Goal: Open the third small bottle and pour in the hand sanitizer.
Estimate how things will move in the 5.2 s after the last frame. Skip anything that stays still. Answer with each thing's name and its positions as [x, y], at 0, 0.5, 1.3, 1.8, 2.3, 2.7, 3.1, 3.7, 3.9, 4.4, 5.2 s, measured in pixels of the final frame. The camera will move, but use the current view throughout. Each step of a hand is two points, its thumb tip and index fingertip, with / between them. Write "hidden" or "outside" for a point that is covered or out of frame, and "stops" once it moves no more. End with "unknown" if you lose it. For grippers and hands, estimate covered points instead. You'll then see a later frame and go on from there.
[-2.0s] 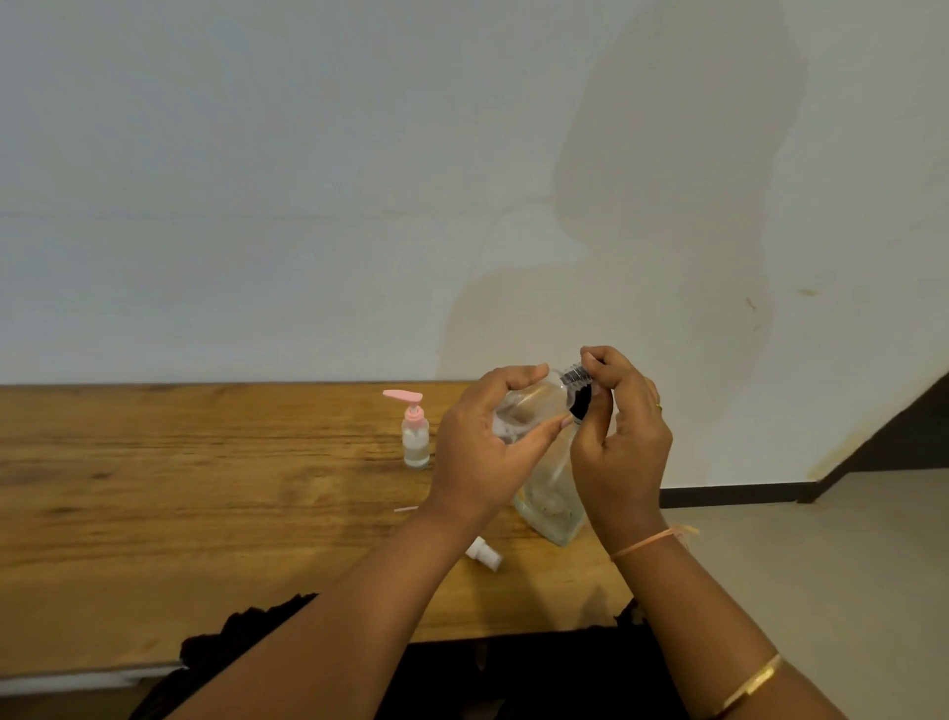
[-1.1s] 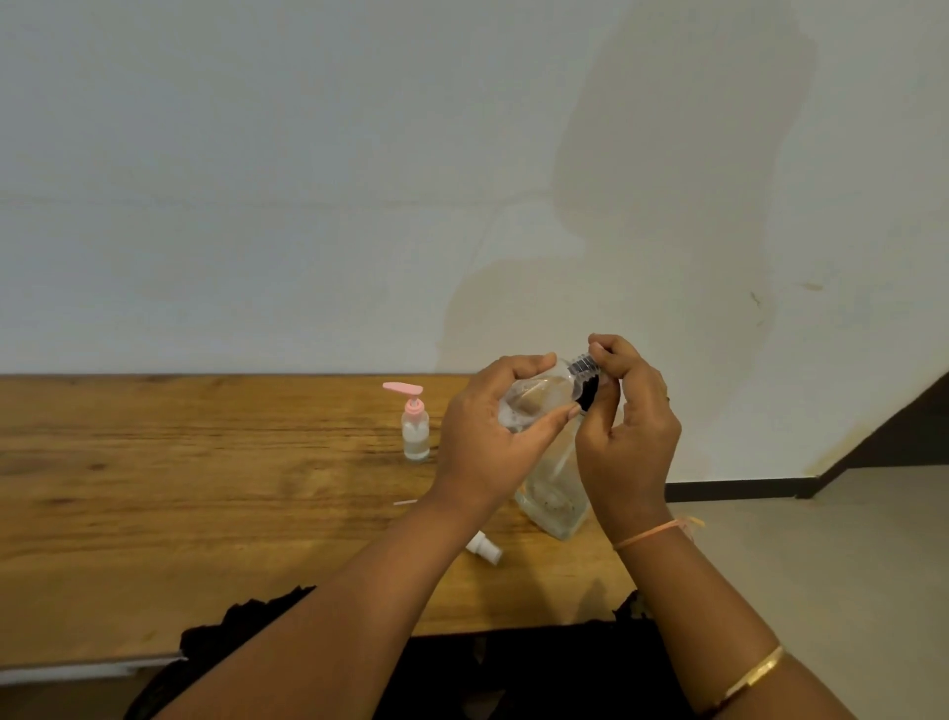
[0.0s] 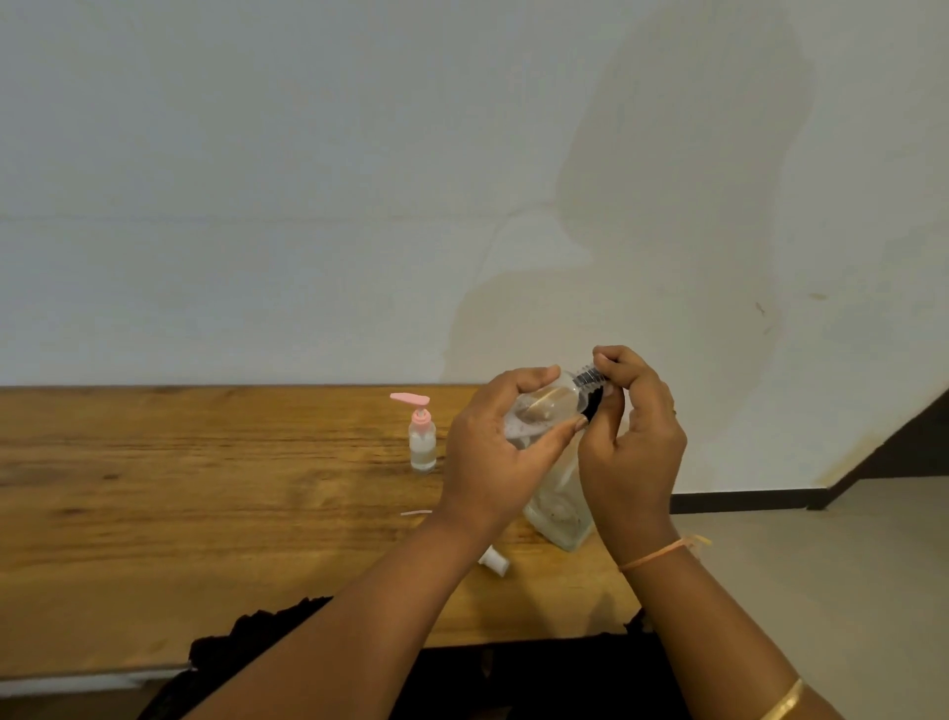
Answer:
left hand: [581, 414]/[557, 365] [583, 417]/[559, 369] [586, 417]/[563, 357] [585, 416]/[571, 358] [581, 418]/[568, 361] [581, 415]/[566, 357] [583, 412]/[565, 355] [579, 413]/[560, 356] [581, 414]/[562, 357] [580, 414]/[564, 355] [586, 421]/[564, 347]

